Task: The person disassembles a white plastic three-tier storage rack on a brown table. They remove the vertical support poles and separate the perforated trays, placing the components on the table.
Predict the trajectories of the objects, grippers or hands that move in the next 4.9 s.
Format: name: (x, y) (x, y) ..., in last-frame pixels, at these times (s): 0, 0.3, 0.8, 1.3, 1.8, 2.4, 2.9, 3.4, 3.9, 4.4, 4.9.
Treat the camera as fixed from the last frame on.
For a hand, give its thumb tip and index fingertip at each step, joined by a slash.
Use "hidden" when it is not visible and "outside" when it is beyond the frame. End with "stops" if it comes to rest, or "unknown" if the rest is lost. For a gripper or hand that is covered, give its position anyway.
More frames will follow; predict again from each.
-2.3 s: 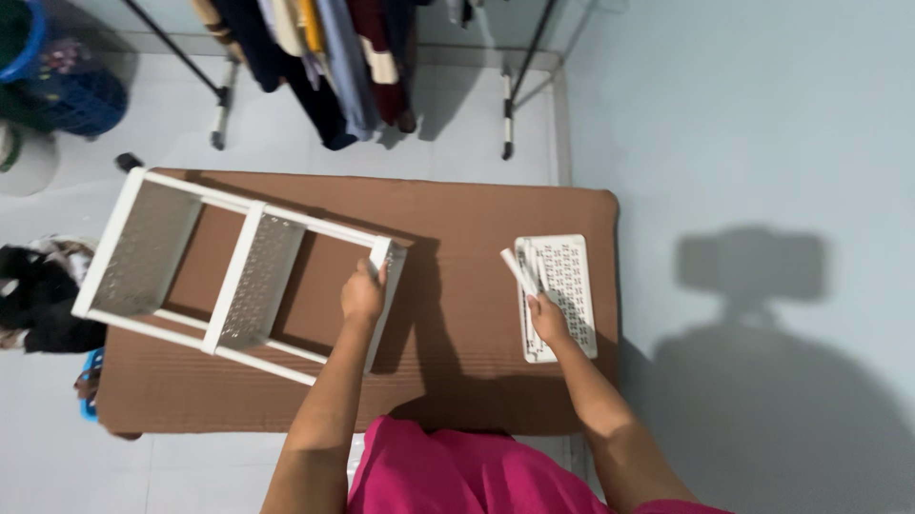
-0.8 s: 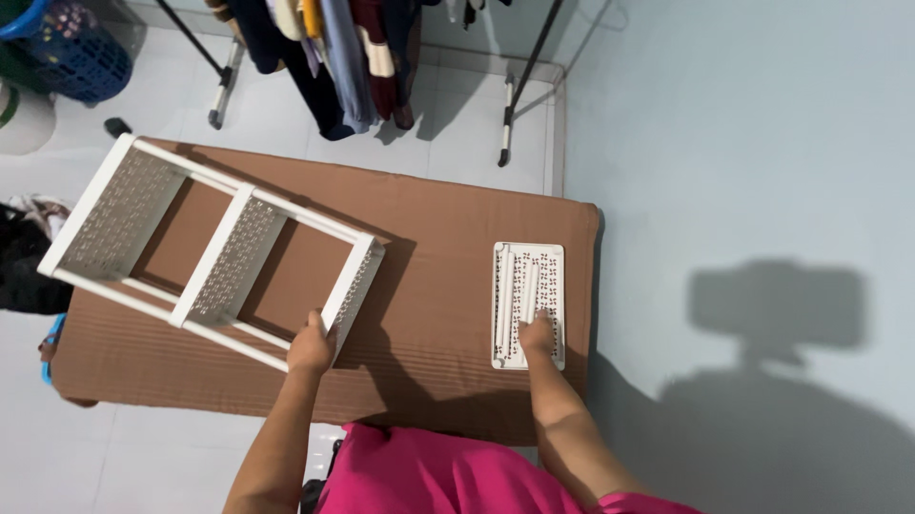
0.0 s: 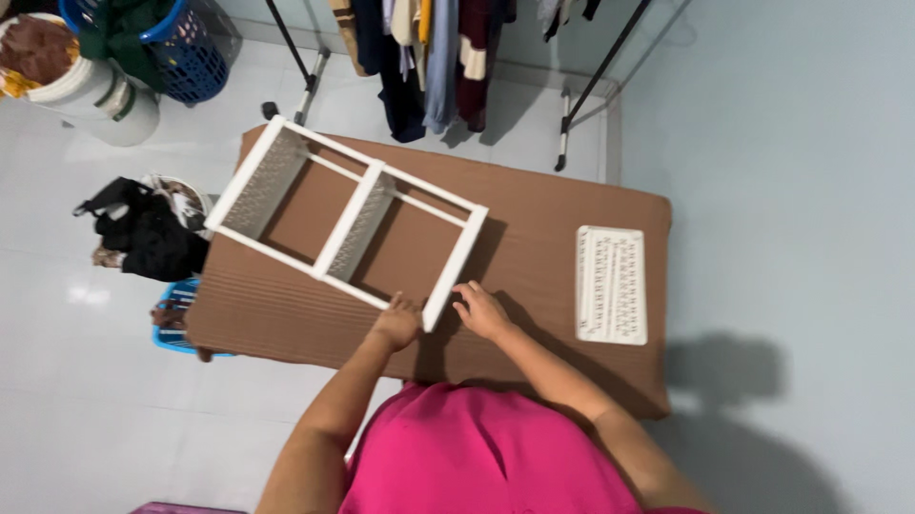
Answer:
white plastic wheeled rack: (322, 211) (325, 208) (319, 212) (314, 218) (309, 215) (310, 221) (312, 228) (302, 234) (299, 224) (296, 227) (284, 233)
white perforated tray: (456, 267) (455, 268) (453, 269) (447, 278) (445, 279) (444, 290) (446, 298) (440, 300) (442, 278) (444, 283) (427, 310)
white plastic pole: (429, 210) (429, 210) (429, 210) (429, 210) (429, 210) hidden hidden hidden (413, 198) stops
white plastic pole: (429, 188) (429, 188) (429, 188) (429, 188) (417, 192) (419, 196) (421, 195) (412, 197) stops
left hand: (417, 330)/(416, 318) (414, 326)/(419, 315) (427, 331)/(426, 318) (416, 294)/(412, 274) (442, 232)/(442, 216) (461, 229)/(460, 229) (476, 232)/(469, 231) (452, 243)/(452, 230) (471, 235)/(469, 229) (468, 220)/(465, 216) (453, 240)/(447, 241)
right hand: (456, 306)/(456, 291) (427, 334)/(420, 306) (423, 335)/(424, 311) (433, 306)/(436, 282) (461, 239)/(481, 218) (459, 228)/(472, 227) (467, 235)/(477, 235) (457, 241)/(471, 235) (460, 224)/(466, 215) (461, 228)/(467, 221) (475, 220)/(466, 231)

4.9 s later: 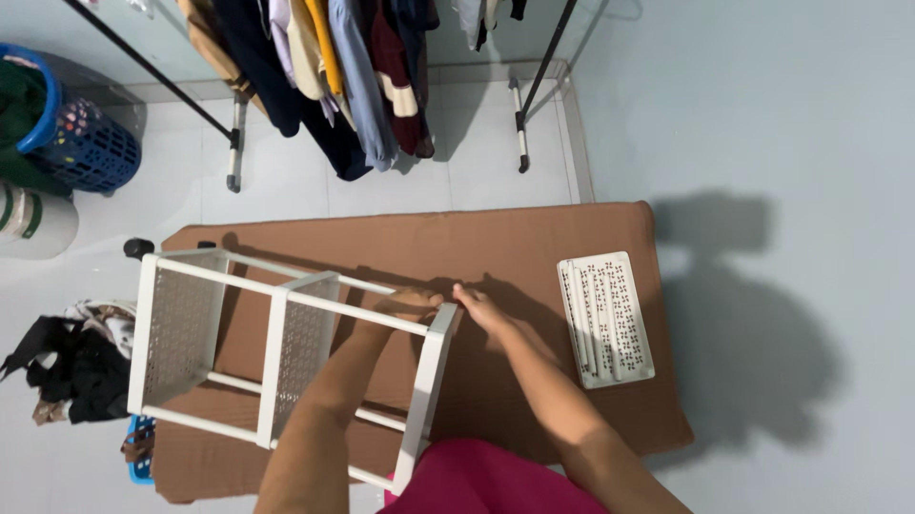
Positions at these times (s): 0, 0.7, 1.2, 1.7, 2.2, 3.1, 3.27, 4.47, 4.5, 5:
white plastic wheeled rack: (250, 350) (270, 353) (277, 354) (303, 336) (311, 332) (308, 323) (302, 308) (292, 303) (293, 303) (285, 311)
white perforated tray: (426, 395) (444, 404) (454, 400) (470, 390) (483, 376) (481, 361) (478, 331) (477, 312) (480, 312) (536, 335)
white plastic pole: (375, 417) (375, 417) (375, 417) (375, 417) (394, 446) (387, 428) (393, 410) (394, 389) stops
white plastic pole: (380, 290) (396, 292) (401, 290) (415, 280) (428, 270) stops
left hand: (437, 307)/(431, 307) (458, 299)/(451, 317) (464, 309)/(462, 299) (446, 376)/(442, 350) (426, 425)/(429, 405) (428, 434)/(436, 403) (433, 411)/(445, 380) (469, 388)/(464, 375) (468, 388)/(464, 376) (450, 395)/(451, 373)
right hand: (456, 283)/(449, 291) (463, 300)/(450, 315) (465, 289)/(466, 306) (487, 285)/(480, 299) (514, 299)/(491, 297) (462, 391)/(481, 374) (465, 369)/(485, 350) (472, 342)/(488, 329) (475, 343)/(489, 329) (535, 367)/(541, 354)

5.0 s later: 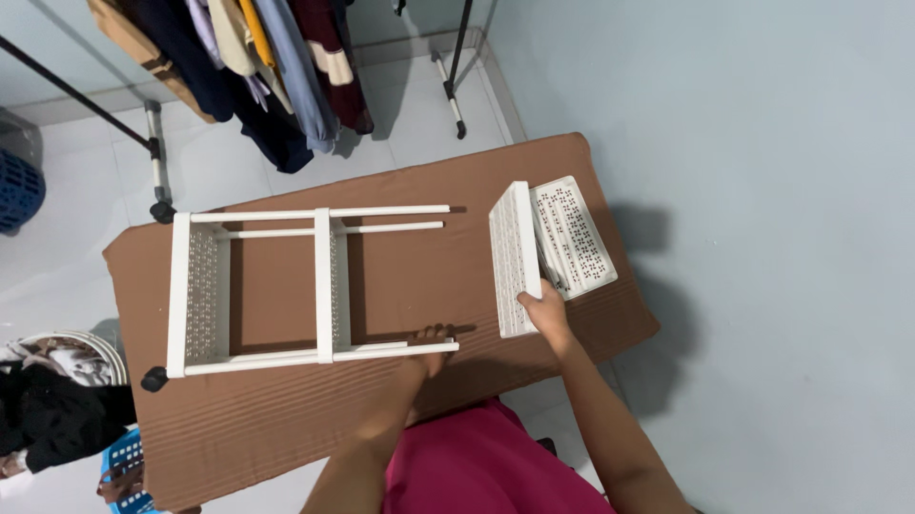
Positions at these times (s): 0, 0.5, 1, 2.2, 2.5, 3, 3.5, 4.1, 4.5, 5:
white perforated tray: (516, 258) (506, 257) (510, 243) (571, 245) (573, 246) (578, 249) (577, 236) stops
white plastic pole: (396, 351) (396, 351) (396, 351) (396, 351) (396, 351) (396, 351) (396, 351) (403, 352) (409, 351) (442, 307)
white plastic pole: (397, 344) hidden hidden (422, 343) stops
left hand: (448, 347)/(445, 327) (504, 283)/(504, 284) (503, 264)/(499, 248) (513, 297)/(496, 293) (510, 296)/(496, 294) (483, 293)/(474, 287) (348, 335)/(324, 311) (339, 363)/(344, 323) stops
right hand: (521, 295)/(524, 283) (501, 307)/(507, 286) (559, 282)/(588, 274) (630, 269)/(616, 281) (621, 277)/(617, 282) (623, 265)/(643, 252) (446, 279)/(441, 270) (346, 354)/(347, 339) (349, 352)/(362, 358) (442, 307)/(439, 302)

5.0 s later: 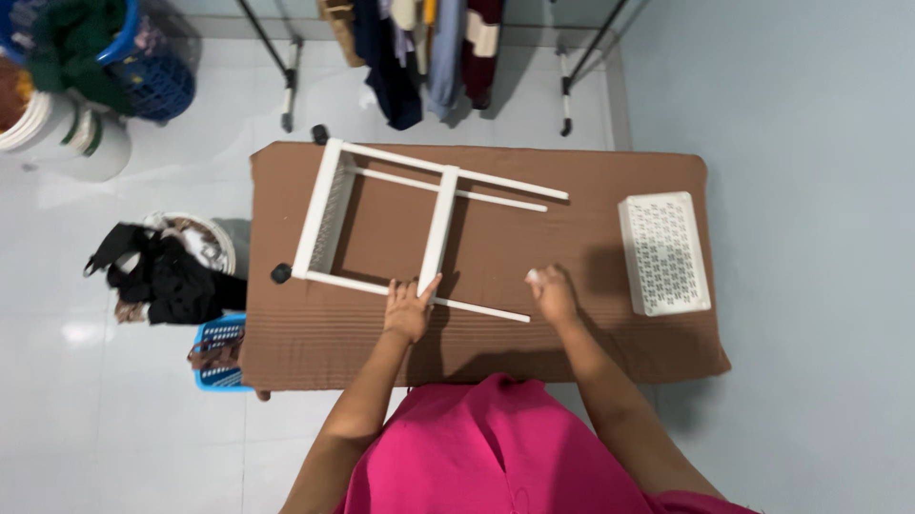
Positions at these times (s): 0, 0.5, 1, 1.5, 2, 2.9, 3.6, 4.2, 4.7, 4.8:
white plastic wheeled rack: (382, 226) (383, 228) (401, 234) (412, 254) (410, 252) (406, 237) (461, 210) (471, 218) (466, 217) (474, 220)
white plastic pole: (538, 281) (655, 231) (661, 246) (642, 254) stops
white plastic pole: (483, 310) (483, 310) (483, 310) (483, 310) (483, 310) (549, 288) (533, 220) (531, 258) (524, 248) (545, 211)
left hand: (430, 308)/(437, 273) (445, 290)/(431, 255) (436, 301)/(416, 268) (464, 306)/(437, 281) (469, 306)/(439, 276) (465, 278)/(436, 251) (434, 271)/(425, 247) (517, 297)/(510, 259) (520, 289)/(507, 263) (531, 294)/(520, 264)
right hand: (533, 282)/(531, 277) (678, 259)/(685, 255) (674, 276)/(679, 267) (653, 287)/(655, 273) (588, 286)/(583, 274) (495, 302)/(499, 295) (532, 251)/(550, 231) (510, 258)/(511, 272) (506, 270)/(509, 278) (528, 248)/(527, 254)

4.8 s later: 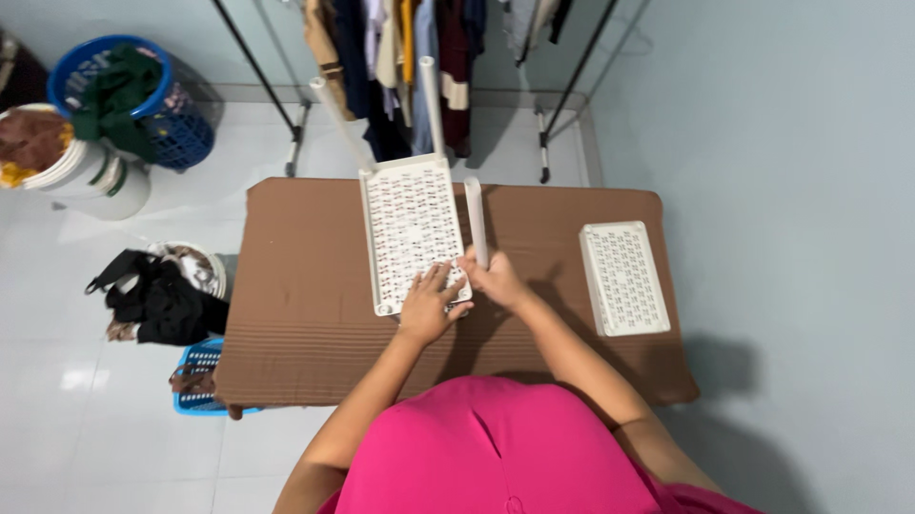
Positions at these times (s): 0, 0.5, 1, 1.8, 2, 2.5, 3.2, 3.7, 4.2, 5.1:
white plastic wheeled rack: (415, 236) (419, 239) (418, 245) (462, 249) (462, 259) (459, 255) (466, 261) (468, 259) (469, 264) (473, 269)
white plastic pole: (478, 228) (646, 278) (635, 278) hidden hidden hidden hidden hidden hidden (618, 277)
white plastic pole: (432, 109) (432, 109) (432, 109) (432, 109) (562, 188) (572, 205) (567, 214) (559, 226) (619, 173) (626, 282)
left hand: (469, 307)/(461, 280) (483, 280)/(459, 255) (471, 293)/(457, 263) (468, 316)/(481, 288) (447, 329)/(472, 307) (529, 282)/(531, 243) (553, 260)/(542, 234) (555, 265)/(543, 235) (555, 263)/(539, 235) (564, 269)/(543, 239)
right hand: (462, 262)/(465, 269) (629, 304)/(633, 298) (636, 305)/(632, 287) (555, 219)/(565, 197) (535, 204)/(537, 203) (546, 207)/(545, 230) (538, 232)/(542, 247) (539, 227)/(544, 245) (575, 202)/(587, 222) (638, 307)/(633, 291)

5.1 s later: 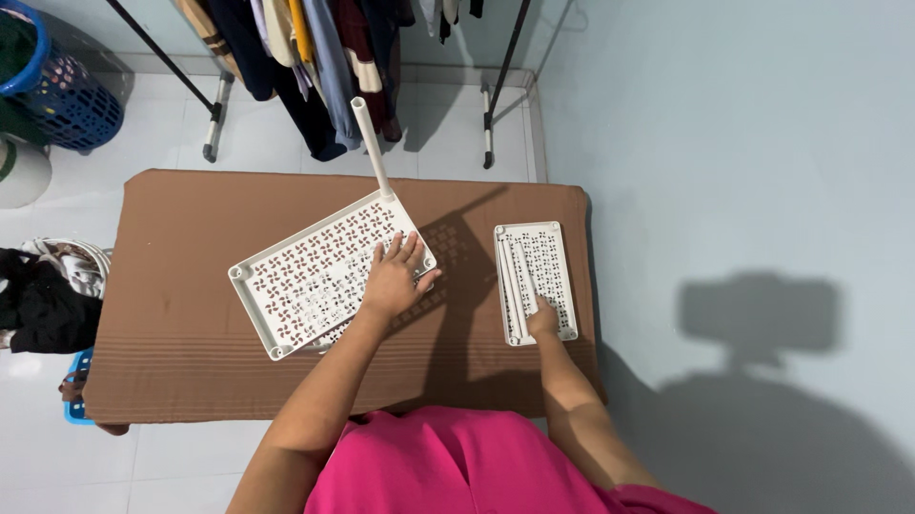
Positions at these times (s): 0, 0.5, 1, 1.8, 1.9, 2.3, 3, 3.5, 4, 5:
white plastic wheeled rack: (335, 274) (343, 270) (342, 254) (341, 263) (339, 264) (335, 266) (335, 266) (335, 266) (335, 266) (325, 268)
white plastic pole: (372, 146) (372, 146) (383, 123) (441, 118) (446, 133) (502, 235) (522, 272) stops
left hand: (436, 272)/(418, 239) (430, 269)/(428, 249) (366, 216)/(356, 179) (392, 227)/(386, 188) (391, 228)/(388, 189) (417, 272)/(405, 238) (408, 288)/(409, 249) (407, 295)/(408, 256) (379, 289)/(366, 262) (233, 270)/(249, 270)
right hand: (532, 306)/(529, 288) (473, 230)/(475, 218) (374, 145)/(383, 150) (406, 144)/(418, 174) (422, 162)/(429, 183) (501, 263)/(507, 261) (528, 292)/(530, 280) (530, 294)/(535, 279) (485, 261)/(505, 243) (421, 295)/(409, 283)

